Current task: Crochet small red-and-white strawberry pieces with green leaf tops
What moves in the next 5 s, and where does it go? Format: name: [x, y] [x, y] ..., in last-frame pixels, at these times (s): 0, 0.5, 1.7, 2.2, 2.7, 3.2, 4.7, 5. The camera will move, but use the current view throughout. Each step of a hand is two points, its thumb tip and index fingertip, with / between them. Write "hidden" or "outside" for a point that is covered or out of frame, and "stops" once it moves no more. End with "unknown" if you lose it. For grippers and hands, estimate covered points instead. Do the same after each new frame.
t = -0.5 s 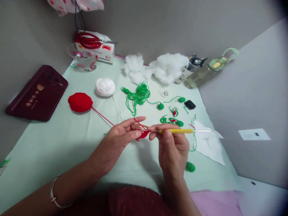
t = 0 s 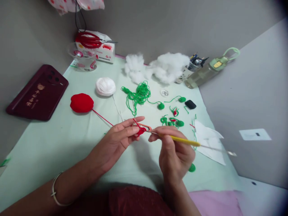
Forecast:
yellow-handled crochet hook: [182, 140] [165, 153] [173, 131] [171, 157] [171, 156] [163, 162] [166, 138] [159, 135]
small red crochet piece: [141, 131] [141, 133] [142, 132] [140, 133] [140, 132] [141, 137] [143, 135] [139, 135]
left hand: [142, 127]/[145, 118] [144, 127]/[147, 120] [143, 128]/[143, 118] [143, 128]/[142, 118] [142, 129]/[142, 118] [145, 129]/[145, 117] [147, 130]/[145, 115] [143, 127]/[141, 130]
right hand: [163, 135]/[156, 131] [149, 138]/[145, 132] [163, 129]/[155, 128] [152, 142]/[145, 138] [151, 141]/[144, 138] [147, 141]/[141, 135] [150, 132]/[144, 129] [145, 133]/[142, 127]

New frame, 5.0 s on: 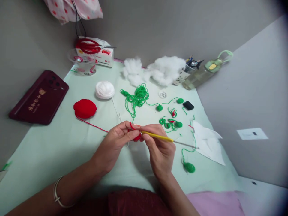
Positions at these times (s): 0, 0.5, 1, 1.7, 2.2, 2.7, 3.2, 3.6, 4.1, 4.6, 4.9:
yellow-handled crochet hook: [157, 136] [146, 127] [145, 131] [140, 148] [146, 130] [142, 127] [147, 130] [137, 146] stops
small red crochet piece: [137, 137] [131, 128] [129, 128] [125, 136] [132, 129] [132, 135] [135, 135] [132, 134] [132, 131] [133, 132] [134, 135]
left hand: [141, 128]/[140, 131] [134, 117]/[131, 124] [136, 119]/[131, 126] [134, 129]/[129, 135] [138, 124]/[134, 127] [137, 134]/[136, 130] [136, 136]/[139, 132] [136, 134]/[131, 134] [133, 129]/[134, 137] [133, 132]/[130, 133] [135, 134]/[132, 136]
right hand: [144, 134]/[140, 129] [132, 136]/[132, 148] [136, 131]/[137, 141] [139, 129]/[139, 140] [144, 123]/[144, 131] [138, 125]/[139, 134] [140, 124]/[142, 132] [142, 125]/[139, 133] [132, 137]/[127, 137] [135, 134]/[133, 137] [137, 131]/[134, 135]

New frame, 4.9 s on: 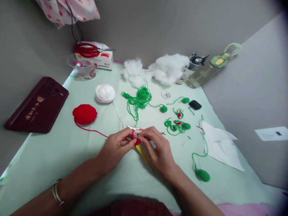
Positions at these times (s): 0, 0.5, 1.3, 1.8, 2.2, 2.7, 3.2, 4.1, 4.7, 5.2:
yellow-handled crochet hook: [142, 154] [142, 154] [142, 156] [140, 158] [139, 147] [139, 146] [143, 154] [134, 159] [130, 152] [126, 149]
small red crochet piece: [138, 141] [136, 142] [139, 144] [137, 141] [138, 139] [136, 140] [136, 140] [134, 144] [130, 133] [125, 130]
orange thread snips: [140, 130] [140, 130] [140, 130] [140, 130] [140, 130] [140, 130] [140, 130] [140, 130] [139, 131] [143, 135]
left hand: [138, 140]/[136, 142] [137, 140]/[134, 142] [137, 140]/[137, 141] [137, 140]/[136, 142] [138, 138]/[135, 142] [136, 137]/[136, 144] [136, 139]/[133, 138] [137, 138]/[133, 139] [134, 129]/[128, 131] [129, 126]/[123, 129]
right hand: [141, 137]/[138, 141] [138, 141]/[137, 143] [136, 136]/[137, 144] [138, 134]/[139, 142] [138, 140]/[138, 139] [139, 139]/[137, 142] [139, 141]/[140, 143] [141, 143]/[141, 147] [144, 133]/[140, 131] [139, 139]/[140, 140]

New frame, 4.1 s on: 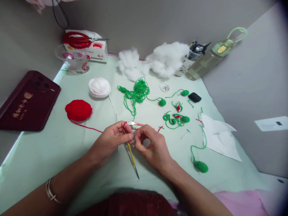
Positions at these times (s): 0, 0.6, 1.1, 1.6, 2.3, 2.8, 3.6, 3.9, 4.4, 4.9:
yellow-handled crochet hook: [131, 154] [126, 147] [122, 145] [124, 150] [125, 151] [175, 175] hidden hidden hidden hidden
small red crochet piece: [131, 139] [126, 128] [121, 125] [123, 128] [124, 130] [133, 156] outside outside hidden hidden
orange thread snips: [140, 125] [136, 126] [141, 129] [139, 131] [149, 118] stops
left hand: [134, 133]/[130, 134] [130, 124]/[124, 126] [125, 121]/[119, 124] [129, 124]/[123, 126] [129, 126]/[122, 127] [141, 156]/[139, 143] outside/[162, 201] unknown
right hand: [138, 137]/[138, 141] [141, 127]/[137, 126] [136, 133]/[138, 135] [135, 131]/[135, 137] [125, 150]/[119, 152] [156, 167]/[142, 167] unknown

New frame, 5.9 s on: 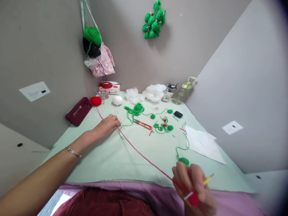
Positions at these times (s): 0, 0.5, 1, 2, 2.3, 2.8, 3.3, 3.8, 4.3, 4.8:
yellow-handled crochet hook: [205, 182] [185, 170] [162, 149] [148, 150] [147, 151] [146, 152] [145, 153] [146, 153] [149, 153] [160, 158]
small red crochet piece: [193, 199] [173, 187] [151, 155] [135, 162] [138, 163] [136, 164] [136, 165] [136, 167] [138, 166] [140, 153]
left hand: [118, 126]/[121, 129] [120, 121]/[120, 117] [131, 121]/[128, 123] [135, 145]/[138, 152] [134, 144]/[136, 153] [134, 149]/[138, 156] [133, 150]/[139, 156] [139, 150]/[145, 139] [139, 146]/[143, 149] [144, 146]/[145, 136]
right hand: [201, 194]/[201, 197] [180, 183]/[181, 186] [152, 149]/[151, 151] [135, 154]/[137, 156] [138, 156]/[135, 153] [135, 156]/[135, 157] [135, 157]/[135, 158] [135, 157]/[136, 160] [138, 157]/[138, 160] [145, 151]/[144, 151]

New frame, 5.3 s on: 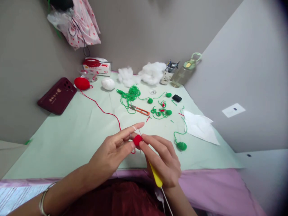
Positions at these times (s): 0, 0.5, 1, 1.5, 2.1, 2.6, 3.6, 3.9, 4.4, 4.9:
yellow-handled crochet hook: [155, 173] [157, 172] [170, 163] [168, 168] [155, 174] [172, 142] [169, 155] [168, 152] [163, 150] [163, 148]
left hand: [140, 140]/[144, 123] [142, 137]/[142, 124] [144, 137]/[148, 131] [147, 140]/[148, 131] [145, 139]/[145, 126] [144, 142]/[147, 128] [146, 143]/[149, 130] [147, 142]/[148, 130] [145, 140]/[145, 130] [144, 139]/[145, 128]
right hand: [145, 149]/[138, 143] [147, 147]/[138, 141] [148, 147]/[143, 146] [147, 147]/[140, 145] [143, 151]/[138, 145] [162, 140]/[155, 140] [152, 147]/[144, 140] [150, 144]/[143, 141] [145, 144]/[143, 141] [144, 142]/[144, 139]

